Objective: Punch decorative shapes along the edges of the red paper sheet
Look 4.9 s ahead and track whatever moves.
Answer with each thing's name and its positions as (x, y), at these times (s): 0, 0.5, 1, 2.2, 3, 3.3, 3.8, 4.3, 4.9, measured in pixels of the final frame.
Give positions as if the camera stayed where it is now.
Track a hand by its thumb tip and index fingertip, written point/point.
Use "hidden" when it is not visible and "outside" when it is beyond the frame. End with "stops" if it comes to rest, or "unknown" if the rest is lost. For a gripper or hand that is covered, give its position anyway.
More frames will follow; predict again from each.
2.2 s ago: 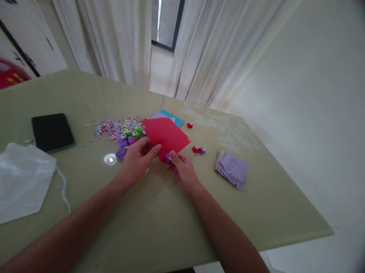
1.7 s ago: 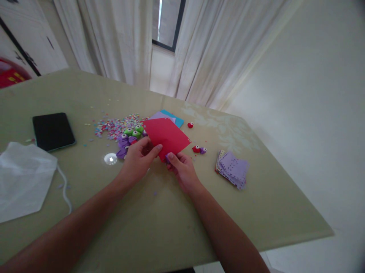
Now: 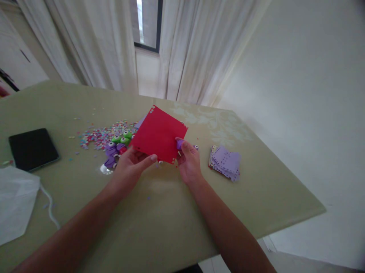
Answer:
red paper sheet: (159, 134) (147, 127) (150, 128) (150, 129) (156, 132) (156, 133) (157, 132) (154, 131) (162, 143)
purple craft punch: (179, 144) (160, 157) (161, 158) (161, 159) (161, 160) (160, 161) (159, 162) (185, 145) (191, 142)
left hand: (159, 154)/(155, 145) (143, 143)/(141, 141) (145, 143)/(143, 141) (148, 145)/(145, 146) (151, 148)/(149, 148) (153, 148)/(150, 148) (151, 147)/(149, 147) (150, 148)/(148, 147) (156, 151)/(154, 148)
right hand: (184, 141)/(177, 139) (159, 153)/(159, 155) (159, 155)/(158, 158) (159, 151)/(158, 158) (158, 153)/(159, 162) (156, 154)/(158, 164) (155, 156)/(157, 165) (192, 135)/(186, 144) (199, 135)/(186, 140)

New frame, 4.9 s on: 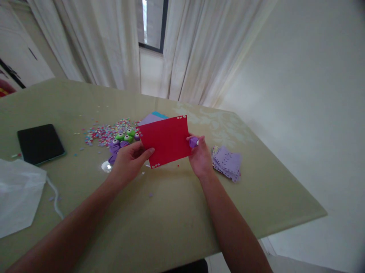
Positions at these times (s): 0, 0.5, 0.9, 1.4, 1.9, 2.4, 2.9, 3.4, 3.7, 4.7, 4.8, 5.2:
red paper sheet: (165, 141) (168, 141) (159, 132) (115, 107) (113, 107) (146, 122) (150, 122) (151, 123) (150, 123) (158, 129) (158, 129) (162, 132)
purple craft punch: (194, 142) (191, 141) (205, 140) (204, 145) (203, 149) stops
left hand: (159, 149)/(157, 146) (161, 150)/(156, 148) (151, 142)/(148, 144) (112, 125)/(114, 133) (110, 127)/(113, 134) (137, 135)/(138, 136) (149, 140)/(145, 138) (151, 143)/(147, 139) (151, 143)/(147, 138) (157, 147)/(154, 141) (157, 147)/(155, 142) (159, 150)/(156, 143)
right hand: (202, 135)/(189, 139) (195, 136)/(187, 137) (198, 135)/(204, 136) (199, 140)/(204, 148) (157, 159)/(159, 155) (158, 153)/(160, 148) (157, 154)/(158, 148) (154, 154)/(157, 148) (156, 154)/(158, 147) (160, 151)/(160, 152) stops

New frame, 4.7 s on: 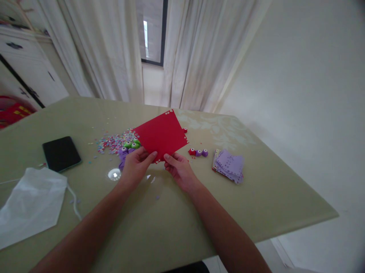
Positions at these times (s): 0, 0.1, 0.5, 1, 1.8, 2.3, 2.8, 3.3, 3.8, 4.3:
red paper sheet: (161, 136) (162, 136) (165, 138) (165, 137) (166, 138) (166, 138) (160, 134) (172, 140) (163, 135) (162, 134)
red craft punch: (168, 159) (167, 160) (167, 160) (168, 159) (167, 160) (167, 160) (191, 146) (189, 149) (174, 154) (162, 160)
left hand: (161, 152)/(158, 147) (162, 152)/(159, 148) (164, 154)/(161, 149) (164, 154)/(161, 148) (163, 153)/(162, 148) (164, 154)/(162, 149) (161, 151)/(158, 146) (162, 152)/(160, 150) (159, 150)/(156, 152) (154, 147)/(151, 148)
right hand: (164, 156)/(165, 157) (163, 155)/(164, 158) (164, 154)/(164, 159) (165, 153)/(166, 160) (164, 153)/(165, 160) (164, 154)/(166, 162) (192, 140)/(186, 147) (186, 143)/(182, 144) (170, 152)/(169, 150) (163, 156)/(161, 160)

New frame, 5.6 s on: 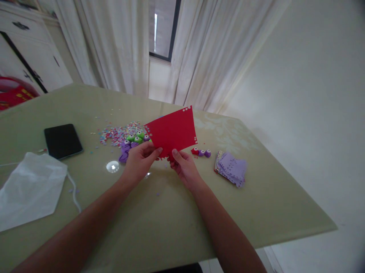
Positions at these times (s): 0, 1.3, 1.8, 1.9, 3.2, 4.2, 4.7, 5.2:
red paper sheet: (172, 133) (175, 135) (175, 135) (174, 134) (157, 128) (161, 131) (160, 130) (168, 136)
left hand: (167, 149)/(162, 148) (168, 152)/(165, 149) (168, 151)/(165, 150) (167, 150)/(163, 150) (161, 144)/(157, 145) (165, 145)/(160, 145) (164, 146)/(160, 145) (168, 152)/(165, 151)

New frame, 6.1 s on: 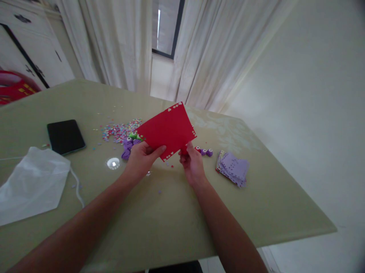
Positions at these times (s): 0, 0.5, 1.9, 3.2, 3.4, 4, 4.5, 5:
red paper sheet: (168, 131) (177, 142) (163, 128) (167, 128) (169, 129) (173, 134) (173, 134) (164, 124)
red craft punch: (184, 150) (193, 147) (180, 151) (173, 156) (173, 156) (173, 157) (172, 159) (195, 148)
left hand: (171, 147)/(167, 143) (174, 151)/(171, 149) (164, 142)/(160, 140) (167, 143)/(164, 141) (168, 144)/(165, 142) (171, 148)/(169, 144) (172, 148)/(169, 144) (167, 142)/(163, 139)
right hand: (184, 143)/(179, 153) (192, 142)/(187, 143) (176, 149)/(172, 149) (173, 149)/(170, 155) (170, 150)/(171, 156) (173, 149)/(171, 158) (170, 150)/(172, 161) (195, 139)/(193, 144)

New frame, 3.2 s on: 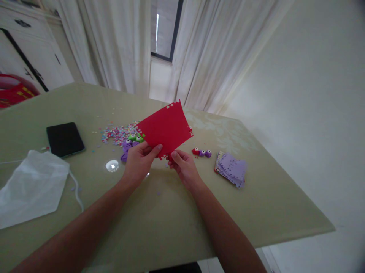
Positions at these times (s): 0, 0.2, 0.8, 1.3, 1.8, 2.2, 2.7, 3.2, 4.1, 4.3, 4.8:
red paper sheet: (165, 130) (168, 131) (172, 135) (172, 135) (162, 127) (127, 109) (122, 113) (161, 128) stops
red craft punch: (171, 158) (172, 158) (172, 159) (171, 160) (193, 150) (195, 151) (196, 155) stops
purple craft punch: hidden hidden hidden hidden hidden (135, 159) (138, 163) (170, 153) (178, 151) stops
left hand: (166, 145)/(163, 142) (167, 146)/(164, 143) (170, 150)/(167, 146) (171, 150)/(168, 146) (165, 144)/(161, 141) (129, 123)/(129, 131) (122, 124)/(121, 137) (164, 144)/(158, 142) (166, 146)/(160, 141) stops
right hand: (171, 151)/(168, 157) (169, 152)/(170, 158) (171, 150)/(170, 159) (169, 152)/(171, 162) (193, 140)/(192, 146) (191, 148)/(189, 147) (133, 169)/(136, 156) (169, 150)/(167, 150) (172, 150)/(171, 151) stops

